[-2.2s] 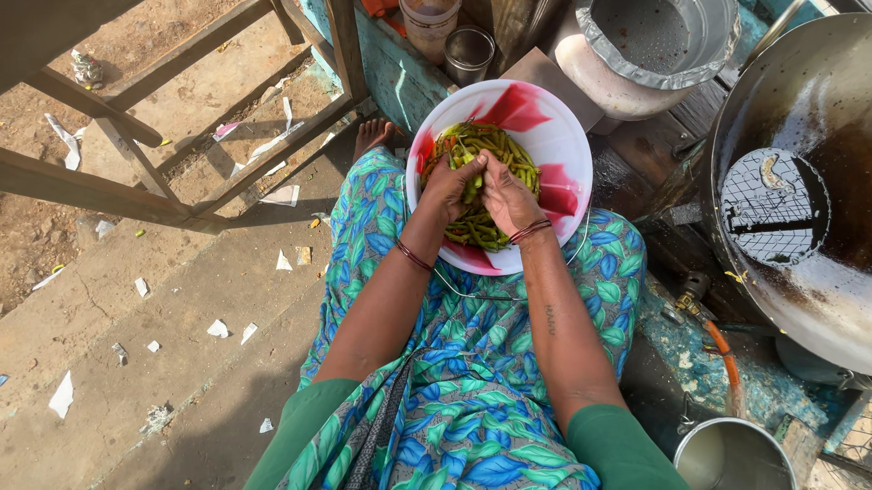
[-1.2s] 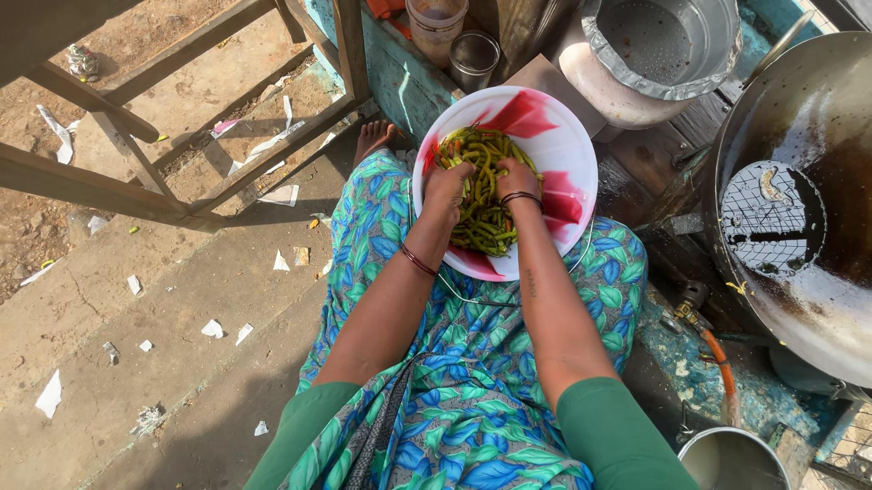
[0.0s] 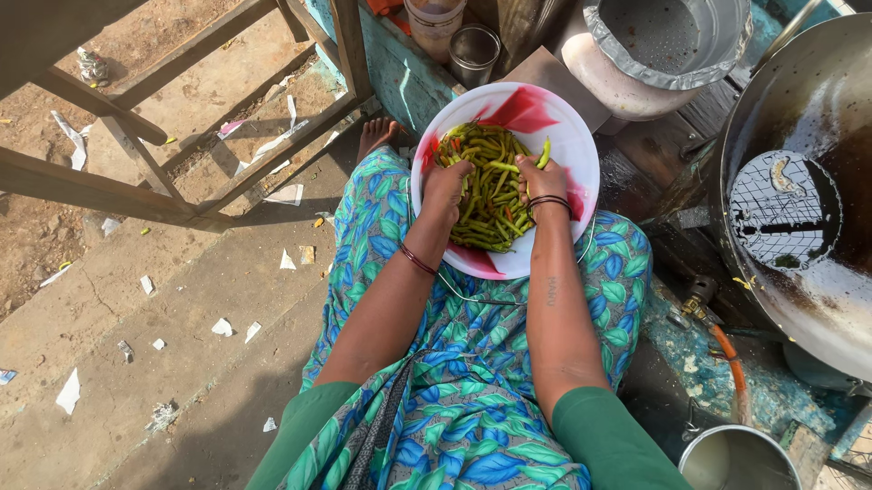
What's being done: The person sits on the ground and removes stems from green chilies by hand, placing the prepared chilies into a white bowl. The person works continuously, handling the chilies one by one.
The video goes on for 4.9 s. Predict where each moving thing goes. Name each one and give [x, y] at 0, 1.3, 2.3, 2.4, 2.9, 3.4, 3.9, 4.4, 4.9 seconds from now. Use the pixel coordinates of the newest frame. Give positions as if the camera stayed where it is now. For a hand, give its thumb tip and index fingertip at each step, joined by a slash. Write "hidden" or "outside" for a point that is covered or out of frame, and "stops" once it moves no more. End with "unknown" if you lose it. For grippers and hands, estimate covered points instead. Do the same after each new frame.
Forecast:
bunch of green chilies: [451, 155] [461, 158] [453, 153] [452, 154] [460, 161] [486, 171] [492, 165] [507, 162] hidden
left hand: [473, 162]/[468, 154] [481, 165]/[469, 147] [470, 163]/[449, 135] [469, 162]/[448, 134] [478, 166]/[465, 146] [482, 148]/[496, 153] [480, 144]/[486, 138] [478, 145]/[486, 149] [486, 150]/[488, 155]
right hand: [518, 154]/[522, 161] [504, 154]/[491, 154] [473, 195]/[470, 160] [469, 203]/[467, 165] [493, 172]/[491, 160] [472, 188]/[483, 154] [479, 185]/[494, 150] [498, 179]/[508, 152] [858, 470]/outside

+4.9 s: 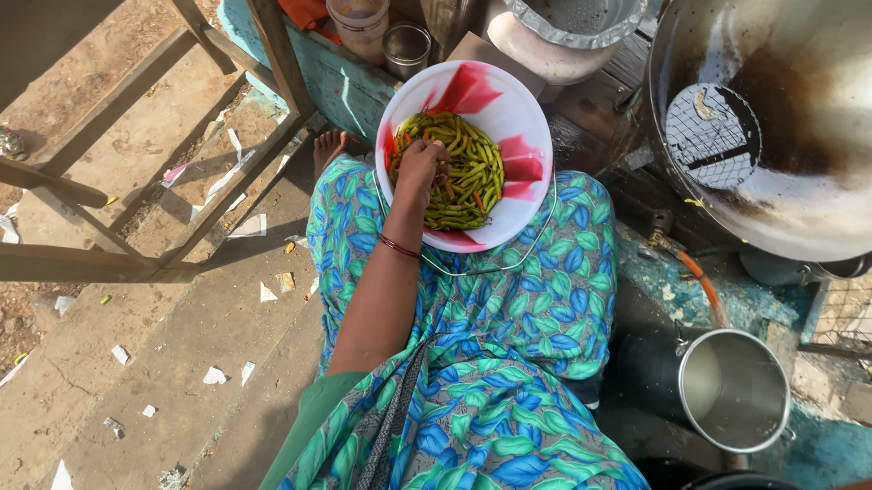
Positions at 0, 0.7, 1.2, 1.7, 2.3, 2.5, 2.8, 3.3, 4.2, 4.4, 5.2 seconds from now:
bunch of green chilies: hidden hidden [465, 148] [413, 133] [402, 136] [413, 138] [417, 151] [437, 155] [432, 160] [442, 158] [403, 154]
left hand: [439, 140]/[442, 145] [451, 141]/[453, 144] [465, 154]/[462, 158] [427, 135]/[426, 138] [412, 130]/[421, 123] [425, 133]/[422, 127] [433, 142]/[432, 156] [446, 158]/[452, 154] [435, 153]/[438, 159] [450, 155]/[453, 159] [415, 148]/[413, 146]
right hand: [825, 340]/outside [784, 354]/[796, 342] [470, 113]/[459, 109] [439, 168]/[431, 153] [471, 187]/[463, 174] [479, 191]/[481, 176] [476, 162]/[479, 170] [471, 165]/[467, 158] [473, 156]/[475, 159] [457, 176]/[458, 176] [454, 199]/[448, 185]

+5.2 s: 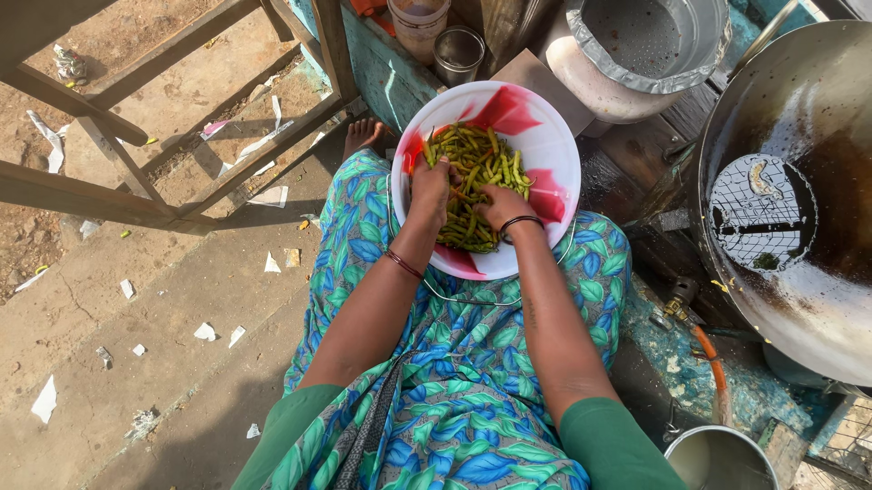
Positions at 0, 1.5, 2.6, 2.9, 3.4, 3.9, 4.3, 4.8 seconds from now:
bunch of green chilies: [433, 158] [482, 173] [450, 159] [439, 156] [440, 156] [458, 162] [459, 160] [451, 161]
left hand: [447, 155]/[446, 152] [504, 189]/[497, 172] [478, 171]/[468, 159] [462, 158]/[460, 161] [465, 162]/[465, 163] [477, 174]/[474, 164] [481, 172]/[479, 164] [478, 169]/[467, 160]
right hand: [475, 213]/[473, 198] [508, 167]/[498, 159] [502, 179]/[502, 165] [483, 233]/[475, 218] [469, 226]/[463, 188] [500, 177]/[498, 154] [485, 183]/[484, 161] [492, 175]/[496, 179]

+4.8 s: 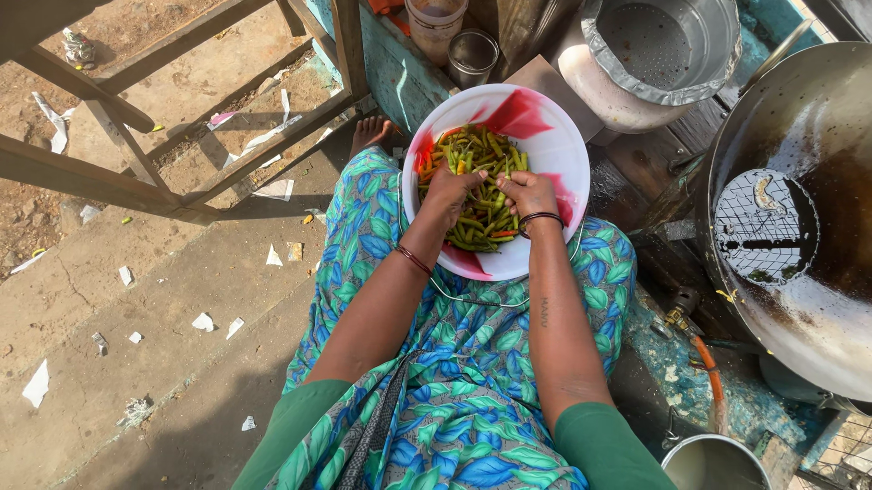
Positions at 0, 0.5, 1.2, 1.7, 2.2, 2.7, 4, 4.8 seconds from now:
bunch of green chilies: [459, 162] [448, 160] [463, 166] [445, 159] [456, 162] [463, 162] [453, 153] [481, 177]
left hand: [485, 171]/[475, 162] [474, 176]/[465, 161] [480, 175]/[468, 159] [466, 175]/[448, 150] [476, 174]/[464, 158] [483, 180]/[474, 159] [473, 172]/[465, 166] [498, 201]/[494, 173]
right hand: [499, 179]/[502, 182] [499, 178]/[496, 170] [490, 187]/[495, 182] [472, 238]/[463, 219] [507, 177]/[506, 172] [502, 179]/[505, 170] [476, 223]/[474, 217] [501, 186]/[493, 184]

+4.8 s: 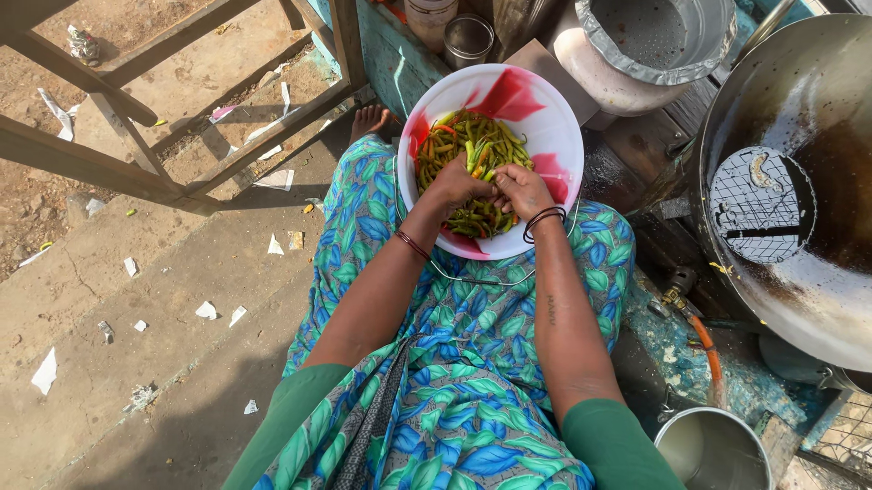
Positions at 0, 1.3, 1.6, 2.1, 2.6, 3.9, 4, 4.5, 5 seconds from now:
bunch of green chilies: [478, 163] [472, 155] [470, 157] [445, 139] [460, 145] [456, 142] [453, 141] [455, 143] [471, 152]
left hand: [495, 186]/[491, 159] [490, 174]/[477, 150] [489, 182]/[480, 149] [466, 154]/[457, 134] [476, 164]/[468, 137] [475, 161]/[457, 129] [474, 161]/[458, 131] [472, 164]/[457, 136] [482, 176]/[477, 147]
right hand: [498, 173]/[490, 171] [512, 153]/[486, 147] [515, 161]/[490, 140] [472, 204]/[474, 189] [493, 167]/[497, 155] [461, 207]/[478, 202] [452, 213]/[472, 205] [541, 137]/[524, 158] [519, 141]/[494, 145]

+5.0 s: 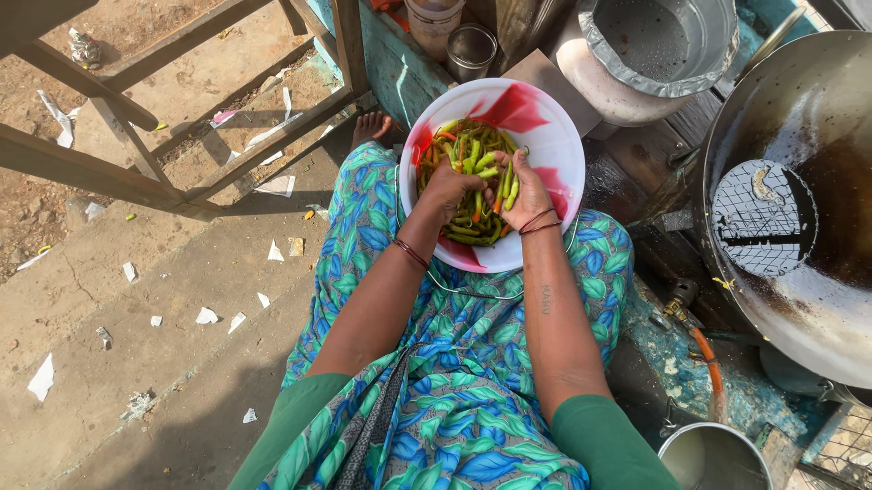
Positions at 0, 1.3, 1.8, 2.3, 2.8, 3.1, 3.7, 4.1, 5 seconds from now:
bunch of green chilies: [473, 161] [665, 248] outside hidden hidden hidden hidden hidden hidden
bunch of green chilies: hidden hidden hidden hidden hidden hidden [471, 153] [476, 162] [452, 135]
left hand: [484, 185]/[479, 155] [471, 154]/[469, 152] [473, 148]/[471, 141] [474, 152]/[473, 147] [469, 164]/[468, 159] [463, 152]/[462, 147] [483, 151]/[480, 145] [470, 138]/[481, 149] [472, 133]/[464, 132]
right hand: [521, 150]/[496, 154] [691, 229]/[713, 227] outside [751, 372]/[791, 331] [489, 235]/[488, 223] [501, 212]/[501, 203] [493, 189]/[492, 181] [474, 183]/[481, 148] [440, 218]/[437, 212]

